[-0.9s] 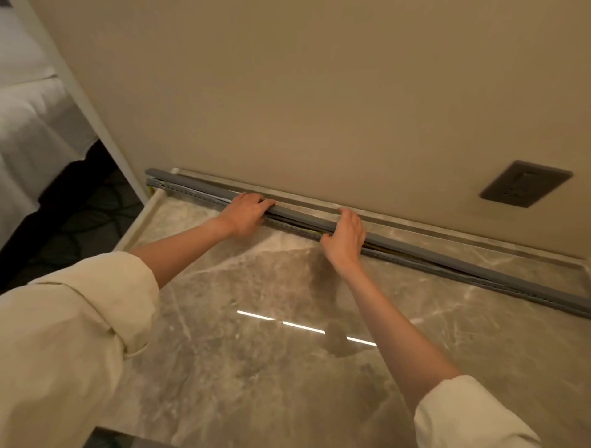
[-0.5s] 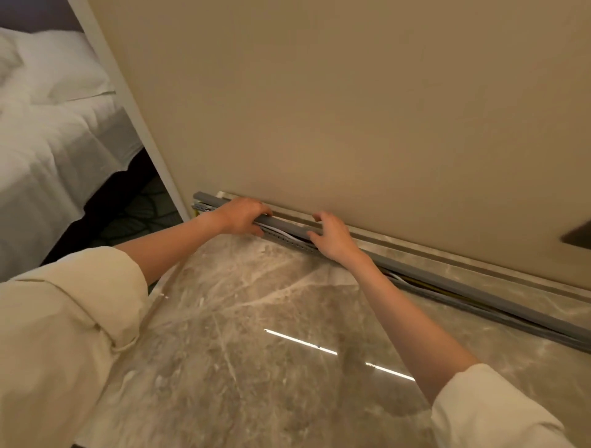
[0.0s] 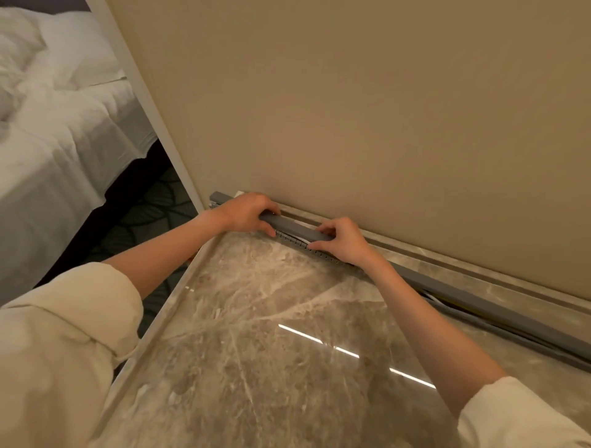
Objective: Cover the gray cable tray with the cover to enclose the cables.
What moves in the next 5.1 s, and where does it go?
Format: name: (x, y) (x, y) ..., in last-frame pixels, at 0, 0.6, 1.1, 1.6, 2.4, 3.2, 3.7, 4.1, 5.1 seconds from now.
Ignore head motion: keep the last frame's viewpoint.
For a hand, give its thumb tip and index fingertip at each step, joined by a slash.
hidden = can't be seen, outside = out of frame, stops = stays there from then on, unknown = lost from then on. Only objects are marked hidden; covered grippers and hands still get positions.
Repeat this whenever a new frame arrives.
gray perforated cable tray with cover: (420, 286) (413, 287) (412, 286) (391, 277) (389, 285) (386, 291) (414, 290) (434, 304) (447, 309)
left hand: (277, 234)/(278, 219) (276, 235)/(274, 218) (252, 223)/(260, 212) (251, 221)/(257, 212) (244, 202)/(225, 219) (236, 205)/(218, 225) (244, 198)/(233, 212) (277, 248)/(277, 225) (490, 337)/(497, 313)
right hand: (307, 246)/(313, 234) (306, 245)/(315, 240) (298, 246)/(315, 240) (273, 212)/(272, 230) (269, 222)/(268, 230) (260, 218)/(270, 241) (300, 249)/(301, 232) (320, 260)/(321, 241) outside

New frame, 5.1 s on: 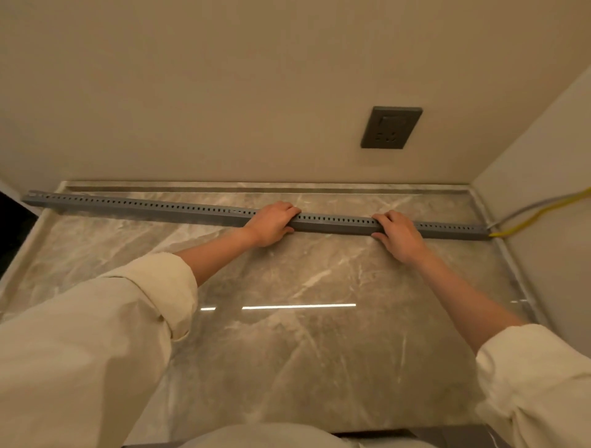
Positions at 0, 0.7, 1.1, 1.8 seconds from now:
gray perforated cable tray with cover: (263, 220) (280, 185) stops
left hand: (293, 228)/(297, 210) (292, 191)/(294, 177) (290, 192)/(291, 181) (300, 192)/(287, 176)
right hand: (373, 235)/(374, 218) (376, 192)/(379, 178) (376, 193)/(386, 180) (371, 196)/(377, 176)

